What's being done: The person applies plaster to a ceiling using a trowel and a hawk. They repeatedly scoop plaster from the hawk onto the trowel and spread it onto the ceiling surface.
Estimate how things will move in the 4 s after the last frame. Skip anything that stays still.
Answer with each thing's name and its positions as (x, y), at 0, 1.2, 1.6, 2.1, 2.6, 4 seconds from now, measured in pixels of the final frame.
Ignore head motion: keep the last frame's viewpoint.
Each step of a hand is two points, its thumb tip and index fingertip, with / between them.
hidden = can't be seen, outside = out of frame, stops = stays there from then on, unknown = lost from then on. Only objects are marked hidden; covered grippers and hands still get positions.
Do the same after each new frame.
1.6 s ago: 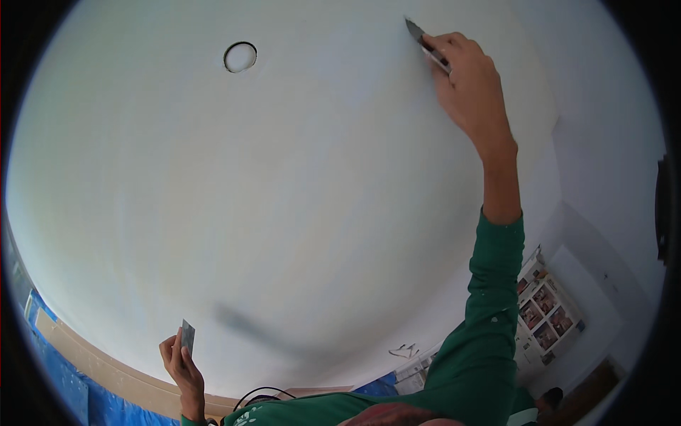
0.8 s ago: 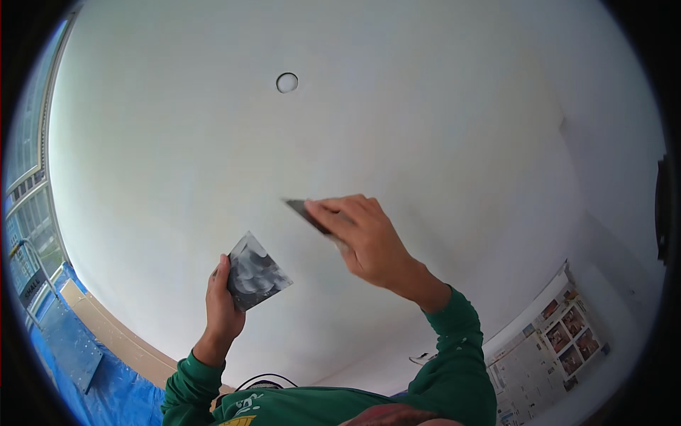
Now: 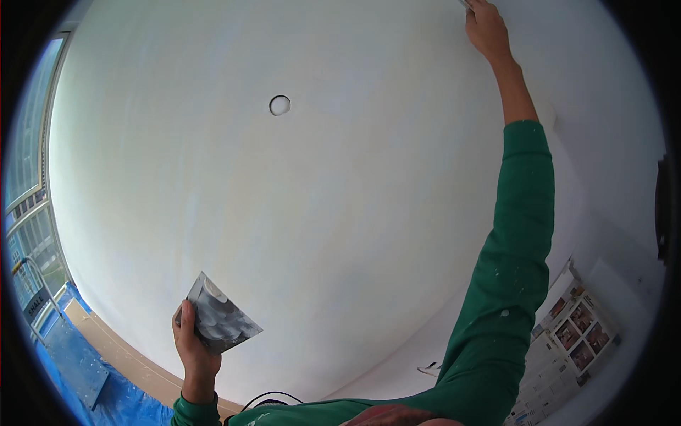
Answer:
wide metal scraper with taped edge: (465, 4) (410, 48) (348, 155) (249, 368) (329, 409) outside
square metal scraper blade: (219, 315) (211, 341) (211, 340) (225, 338) (291, 411) outside
left hand: (180, 300)/(200, 296) (185, 330)/(198, 328) (183, 326)/(197, 326) (209, 329)/(235, 333) (271, 400)/(289, 399) (284, 422)/(298, 424)
right hand: (472, 8)/outside (425, 63)/(419, 47) (362, 173)/(357, 145) (257, 381)/(238, 368) (338, 419)/(333, 408) outside

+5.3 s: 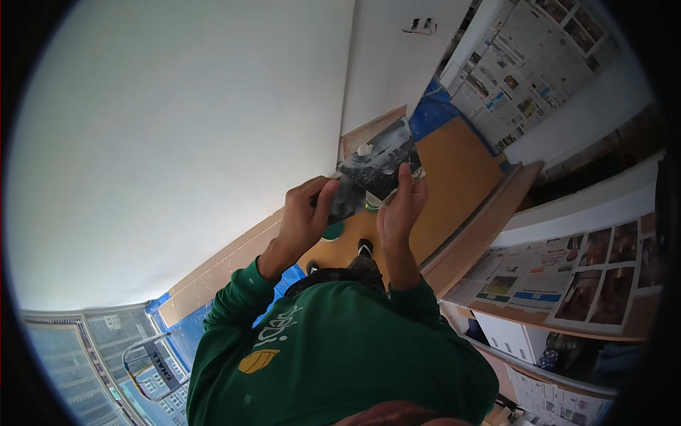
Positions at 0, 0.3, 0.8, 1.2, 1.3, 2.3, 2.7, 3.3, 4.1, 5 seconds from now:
wide metal scraper with taped edge: (383, 162) (432, 159) (423, 171) (395, 181) (384, 187) (361, 182) (348, 184) (353, 185) (377, 176) (368, 176)
square metal scraper blade: (345, 199) (373, 160) (392, 146) (382, 193) (368, 206) (354, 192) (346, 194) (356, 195) (374, 186) (365, 185)
wooden stirring stick: hidden hidden (390, 194) (390, 194) (390, 194) (382, 198) (379, 200) (399, 201) (401, 192) (407, 200)
left hand: (334, 182)/(331, 196) (349, 138)/(366, 149) (386, 132)/(385, 144) (376, 182)/(372, 190) (361, 194)/(359, 202) (350, 184)/(349, 194) (337, 187)/(340, 198) (350, 184)/(346, 200) (367, 174)/(366, 189) (357, 173)/(359, 178)
right hand: (407, 166)/(401, 156) (439, 179)/(437, 167) (424, 188)/(426, 171) (397, 187)/(396, 180) (386, 190)/(385, 186) (389, 201)/(392, 198) (386, 205)/(388, 204) (416, 207)/(416, 205) (428, 204)/(424, 196) (426, 217)/(424, 208)

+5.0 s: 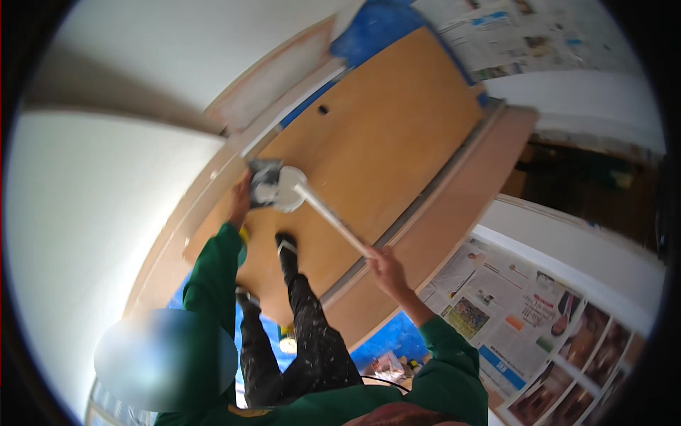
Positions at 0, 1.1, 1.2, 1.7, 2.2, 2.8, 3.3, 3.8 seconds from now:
wide metal scraper with taped edge: (267, 170) (300, 167) (316, 166) (371, 212) (375, 302) (202, 394) (148, 424) (194, 403)
square metal scraper blade: (263, 191) (287, 196) (290, 199) (292, 208) (196, 276) outside outside outside
wooden stirring stick: (336, 222) (317, 198) stops
left hand: (246, 175)/(252, 174) (273, 172)/(276, 192) (278, 172)/(280, 192) (283, 171)/(293, 194) (124, 266)/(173, 270) outside outside unknown
right hand: (369, 261)/(367, 245) (312, 174)/(312, 176) (327, 174)/(327, 176) (385, 223)/(382, 214) (412, 299)/(400, 283) (222, 406)/(195, 389) outside/(130, 419) (205, 415)/(179, 397)

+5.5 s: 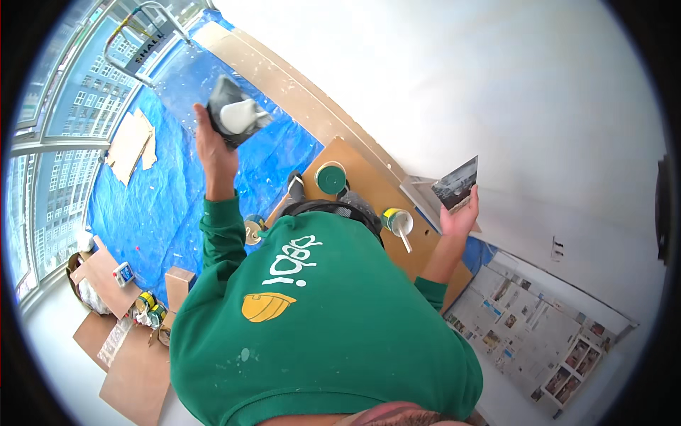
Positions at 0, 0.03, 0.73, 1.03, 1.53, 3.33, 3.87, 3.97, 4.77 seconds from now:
wide metal scraper with taped edge: (456, 184) (455, 182) (399, 118) (405, 120) (467, 183) hidden hidden hidden hidden
square metal scraper blade: (236, 113) (243, 111) (357, 77) (383, 99) (390, 113) hidden (491, 35) (482, 43) (478, 44)
left hand: (194, 108)/(223, 96) (199, 106)/(229, 95) (302, 83)/(329, 61) (353, 102)/(361, 110) (372, 58)/(418, 98) unknown
right hand: (478, 184)/(469, 173) (475, 183)/(466, 172) (436, 116)/(425, 108) (445, 126)/(432, 112) (460, 213)/(474, 195) unknown

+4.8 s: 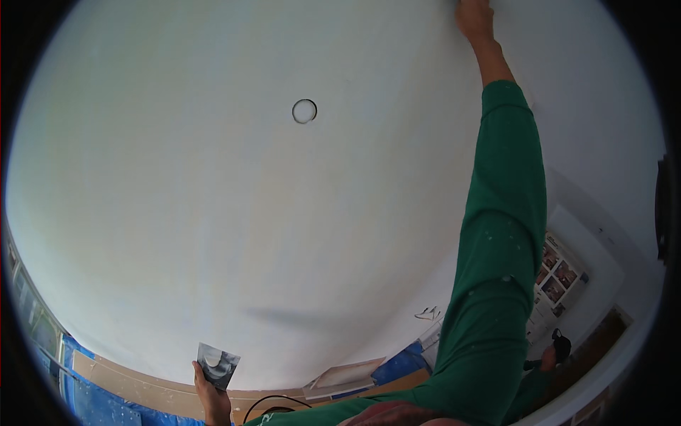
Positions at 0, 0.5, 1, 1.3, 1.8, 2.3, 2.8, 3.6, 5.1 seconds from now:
wide metal scraper with taped edge: hidden hidden (355, 124) (326, 196) (316, 381) (474, 22) (458, 30) (424, 48) (273, 327)
square metal scraper blade: (217, 365) (218, 363) (219, 358) (227, 339) (268, 335) (232, 345) (214, 376) (213, 366) (218, 361)
left hand: (192, 363)/(205, 354) (193, 356)/(209, 351) (191, 350)/(210, 345) (197, 325)/(221, 319) (239, 306)/(283, 310) (190, 328)/(219, 321) (185, 367)/(201, 361) (187, 353)/(206, 349) (169, 343)/(202, 334)
right hand: outside (447, 24)/(437, 9) (362, 156)/(364, 120) (334, 217)/(335, 189) (325, 390)/(311, 387) (478, 19)/(473, 2) outside (432, 63)/(422, 35) (292, 336)/(277, 322)

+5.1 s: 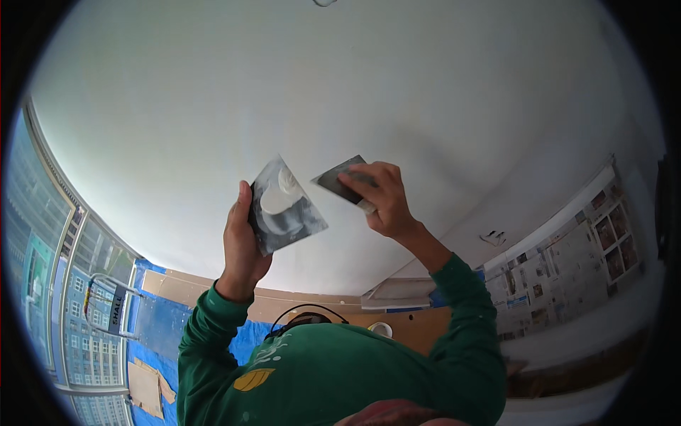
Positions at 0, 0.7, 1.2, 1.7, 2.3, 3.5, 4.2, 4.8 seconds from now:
wide metal scraper with taped edge: (346, 182) (327, 228) outside hidden hidden (339, 87) (340, 136) hidden
square metal scraper blade: (284, 207) (286, 199) (266, 235) (265, 257) (264, 250) (272, 233) (241, 203) (209, 271)
left hand: (239, 182)/(274, 181) (288, 244)/(286, 203) (239, 235)/(257, 233) (241, 258)/(252, 254) (238, 250)/(249, 244) (242, 228)/(261, 225) (198, 172)/(235, 159) (182, 267)/(197, 257)
right hand: (364, 195)/(351, 175) (349, 209)/(331, 206) outside unknown

